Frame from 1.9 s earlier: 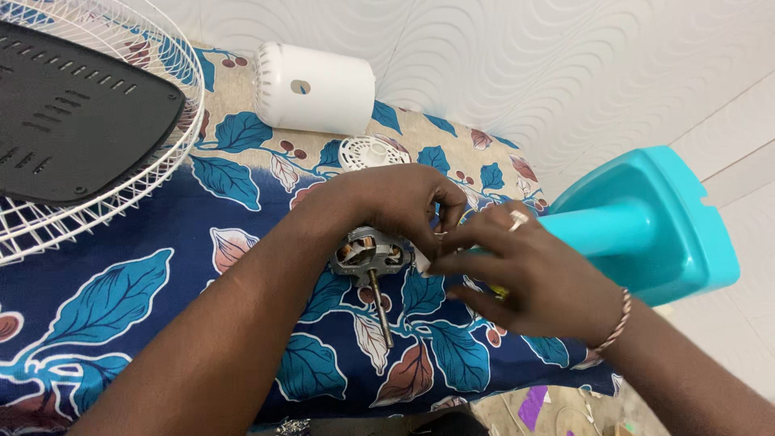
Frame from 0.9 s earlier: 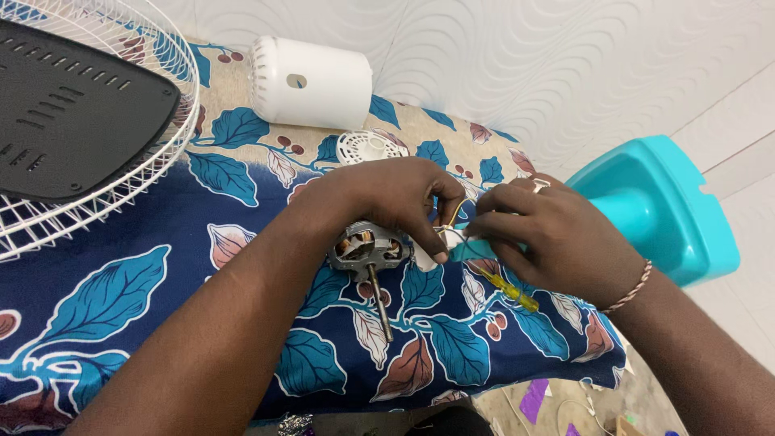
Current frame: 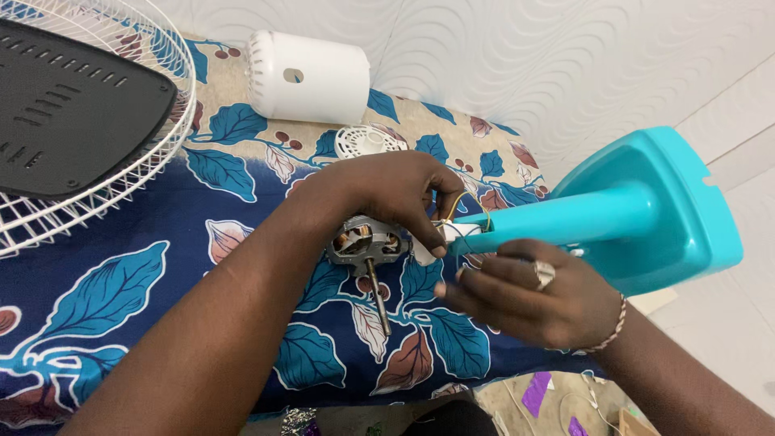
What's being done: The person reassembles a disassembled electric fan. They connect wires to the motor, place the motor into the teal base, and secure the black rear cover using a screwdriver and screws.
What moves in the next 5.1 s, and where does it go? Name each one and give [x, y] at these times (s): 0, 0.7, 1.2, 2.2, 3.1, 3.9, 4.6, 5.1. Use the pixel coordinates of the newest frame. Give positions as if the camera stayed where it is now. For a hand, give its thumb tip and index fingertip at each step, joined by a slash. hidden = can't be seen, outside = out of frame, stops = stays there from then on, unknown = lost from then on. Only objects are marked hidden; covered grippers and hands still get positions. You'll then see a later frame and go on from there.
teal fan base: [642, 216] [642, 216] [642, 216] [642, 216] [642, 216] [642, 216] [708, 247] [731, 252]
metal fan motor: [367, 242] [367, 242] [367, 242] [367, 242] [367, 242] [367, 242] [367, 242] [379, 221]
left hand: [435, 258]/[434, 225] [434, 260]/[447, 222] [432, 259]/[432, 227] [434, 258]/[431, 228] [435, 259]/[435, 229] [429, 257]/[430, 224] [469, 181]/[428, 176] [390, 318]/[348, 158]
right hand: [469, 294]/[441, 287] [473, 284]/[462, 217] [475, 268]/[470, 220] [486, 207]/[476, 188] [482, 229]/[477, 216] [530, 221]/[506, 199] [485, 278]/[495, 226] [496, 269]/[505, 220]

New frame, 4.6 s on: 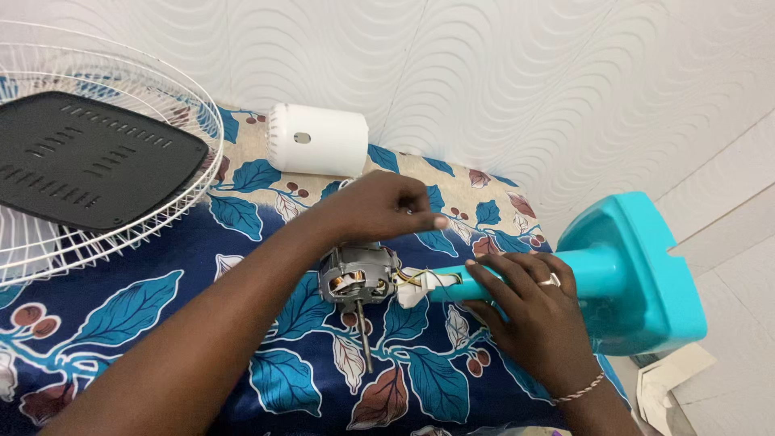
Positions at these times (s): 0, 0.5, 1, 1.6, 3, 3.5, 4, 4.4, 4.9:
teal fan base: [624, 274] [633, 275] [641, 286] [559, 241] [540, 261] [494, 279] [488, 286] [504, 305] [502, 314]
metal fan motor: [358, 274] [364, 263] [360, 249] [306, 182] [302, 177] [279, 170] [284, 171] [273, 209] [273, 209]
left hand: [442, 229]/[413, 226] [375, 346]/[343, 215] [357, 285]/[350, 209] [297, 202]/[303, 150] [298, 196]/[290, 147] [264, 194]/[268, 137] [252, 207]/[258, 157] [458, 409]/[426, 298] [460, 434]/[419, 301]
right hand: [467, 313]/[469, 265] [474, 304]/[475, 260] [469, 306]/[471, 255] [397, 230]/[406, 183] [522, 364]/[531, 345] [469, 380]/[464, 366] [465, 389]/[457, 375] [466, 398]/[459, 383] [498, 365]/[493, 345]

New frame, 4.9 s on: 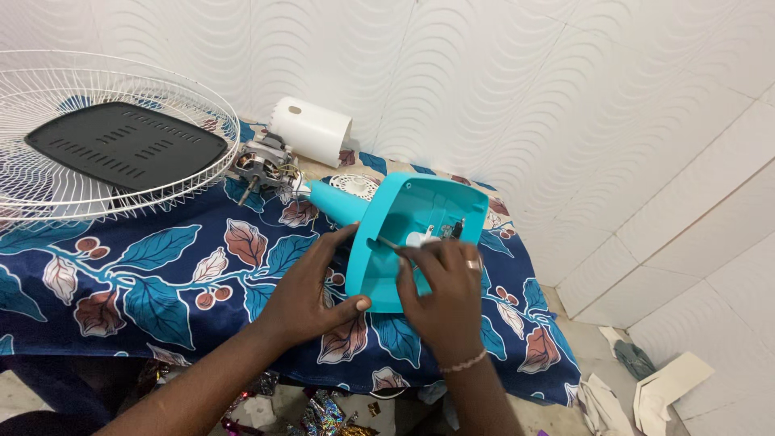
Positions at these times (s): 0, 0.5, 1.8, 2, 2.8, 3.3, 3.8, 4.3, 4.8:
teal fan base: [406, 230] [392, 225] [387, 251] [391, 251] [403, 296] [403, 296] [428, 252] [406, 250] [405, 249]
left hand: [371, 302]/[355, 227] [366, 300]/[347, 227] [341, 321]/[318, 252] [346, 322]/[318, 252] [432, 258]/[431, 251] [426, 240]/[421, 233] [417, 263]/[419, 251] [375, 254]/[374, 243] [380, 259]/[375, 251]
right hand: [404, 266]/[401, 252] [391, 256]/[388, 254] [447, 241]/[452, 234] [448, 249]/[462, 230] [432, 262]/[471, 230] [433, 259]/[441, 250] [448, 249]/[452, 244] [448, 246]/[451, 237] [457, 235]/[463, 230]

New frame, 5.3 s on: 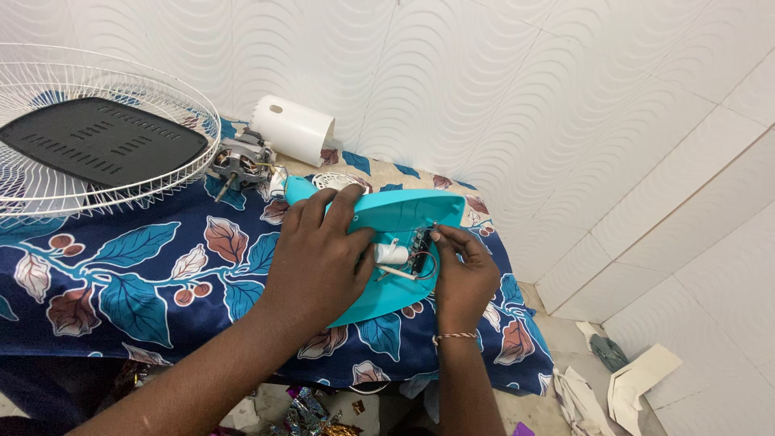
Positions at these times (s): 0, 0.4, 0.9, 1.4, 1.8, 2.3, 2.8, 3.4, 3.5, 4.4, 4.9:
left hand: [370, 253]/[362, 238] [371, 253]/[366, 233] [369, 253]/[366, 230] [370, 254]/[366, 229] [371, 253]/[367, 227] [370, 251]/[366, 229] [371, 251]/[366, 227] [372, 250]/[367, 226] [372, 250]/[367, 226] [371, 253]/[371, 224] [374, 257]/[376, 234]
right hand: [435, 234]/[443, 228] [434, 241]/[439, 234] [433, 252]/[438, 246] [426, 256]/[432, 249] [424, 261]/[434, 257] [428, 256]/[441, 251] [425, 264]/[439, 255] [419, 263]/[434, 258] [417, 266]/[431, 259] [417, 265]/[421, 259] [418, 263]/[425, 256]

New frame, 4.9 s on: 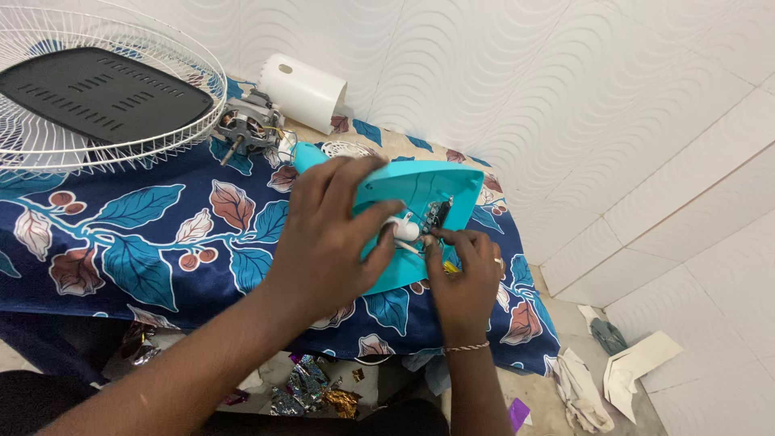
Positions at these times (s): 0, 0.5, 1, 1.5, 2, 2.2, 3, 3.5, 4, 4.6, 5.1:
black vented cover plate: [105, 96] [105, 96] [105, 96] [105, 96] [105, 96] [105, 96] [85, 48] outside [257, 58] [427, 236] [398, 323]
left hand: [389, 234]/[392, 209] [380, 295]/[394, 274] [270, 237]/[267, 214] [120, 210]/[110, 184] [113, 143]/[96, 126] [135, 139]/[123, 120] [115, 57]/[102, 59] outside [67, 43]/[50, 20] [324, 273]/[329, 258] [376, 330]/[367, 298]
right hand: [430, 242]/[437, 235] [431, 243]/[440, 240] [446, 282]/[454, 273] [340, 275]/[333, 256] [345, 272]/[331, 250] [340, 270]/[328, 248] [341, 293]/[334, 274] [289, 327]/[266, 319] [410, 223]/[439, 193] [514, 256]/[507, 233] [488, 252]/[474, 229]

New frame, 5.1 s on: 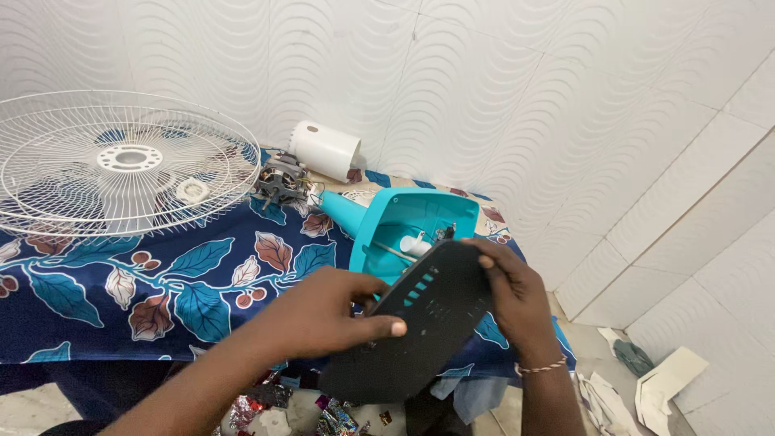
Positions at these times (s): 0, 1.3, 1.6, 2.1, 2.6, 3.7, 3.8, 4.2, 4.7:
teal fan base: [406, 230] [406, 230] [393, 221] [382, 208] stops
black vented cover plate: [414, 321] [535, 303] [462, 250] [431, 244] [432, 246] [424, 242] stops
left hand: [397, 324]/[388, 305] [353, 225]/[349, 212] [398, 249]/[366, 190] [401, 247]/[374, 190] [401, 249]/[375, 187] [400, 249]/[371, 195] [400, 247]/[372, 194] [402, 242]/[372, 194] [406, 234]/[374, 200]
right hand: [481, 258]/[469, 242] [589, 282]/[549, 266] [535, 226]/[509, 226] [498, 219]/[479, 222] [503, 220]/[484, 216] [484, 209]/[471, 230] [483, 208]/[472, 229] [493, 213]/[468, 234] [478, 210]/[471, 230]

